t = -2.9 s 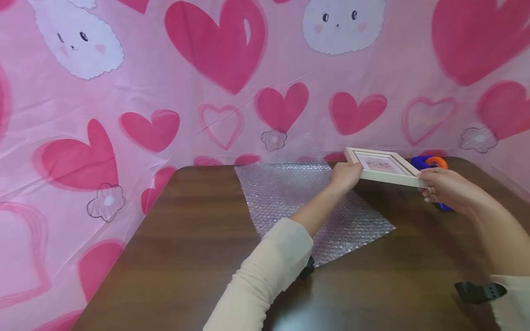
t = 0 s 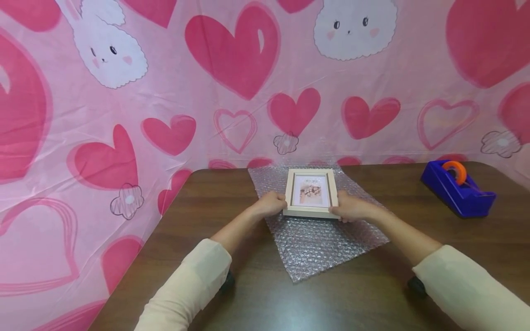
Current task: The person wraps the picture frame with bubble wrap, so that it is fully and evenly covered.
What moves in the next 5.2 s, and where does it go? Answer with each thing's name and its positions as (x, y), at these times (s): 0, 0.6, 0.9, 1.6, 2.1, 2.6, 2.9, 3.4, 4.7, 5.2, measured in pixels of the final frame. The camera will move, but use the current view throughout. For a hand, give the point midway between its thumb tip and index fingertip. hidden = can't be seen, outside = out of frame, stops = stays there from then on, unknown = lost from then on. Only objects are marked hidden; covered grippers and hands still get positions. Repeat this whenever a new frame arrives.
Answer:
clear bubble wrap sheet: (315, 221) (315, 221) (315, 221) (321, 223) (321, 223) (321, 224) (321, 225) (322, 225) (320, 208) (319, 198)
left hand: (284, 210) (282, 210) (282, 211) (288, 216) (295, 215) (294, 213) (296, 211) (295, 204) (297, 204) (296, 192)
right hand: (334, 208) (335, 209) (336, 209) (326, 230) (331, 275) (338, 278) (340, 278) (344, 277) (343, 232) (340, 193)

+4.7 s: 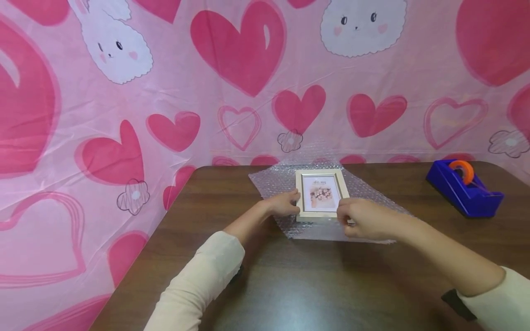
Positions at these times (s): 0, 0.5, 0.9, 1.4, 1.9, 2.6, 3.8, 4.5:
clear bubble wrap sheet: (327, 206) (326, 197) (325, 196) stops
left hand: (301, 202) (300, 190) (300, 189) (300, 189) (302, 188) (305, 201) (306, 205) (306, 206)
right hand: (347, 231) (345, 191) (343, 180) (341, 185) (339, 193) (338, 195) (333, 164) (331, 154)

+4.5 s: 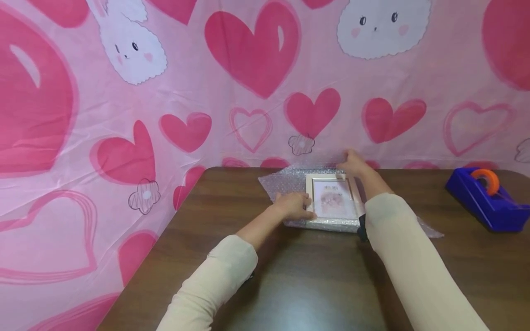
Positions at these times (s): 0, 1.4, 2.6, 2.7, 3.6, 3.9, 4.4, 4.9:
left hand: (315, 211) (315, 209) (312, 215) (312, 215) (321, 208) (330, 201) (331, 205) unknown
right hand: (344, 158) (344, 162) (341, 196) (341, 198) (346, 207) (346, 207) (346, 204) (407, 202)

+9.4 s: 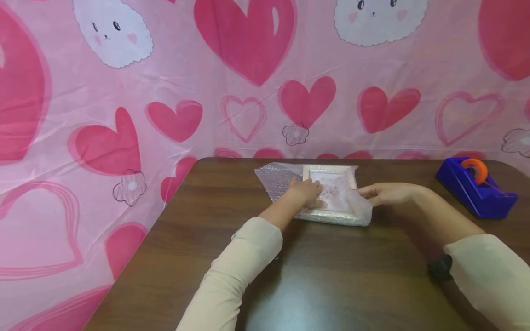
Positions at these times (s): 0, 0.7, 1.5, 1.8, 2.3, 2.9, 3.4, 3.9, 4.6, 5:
right hand: (357, 200) (349, 201) (345, 202) stops

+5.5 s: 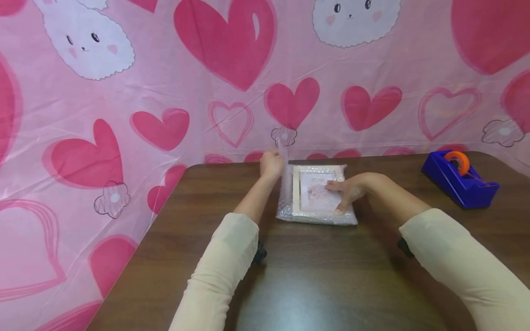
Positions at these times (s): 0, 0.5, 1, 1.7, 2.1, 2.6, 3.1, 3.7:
left hand: (282, 156) (304, 156) (315, 169) (319, 172) (317, 174) (315, 182) stops

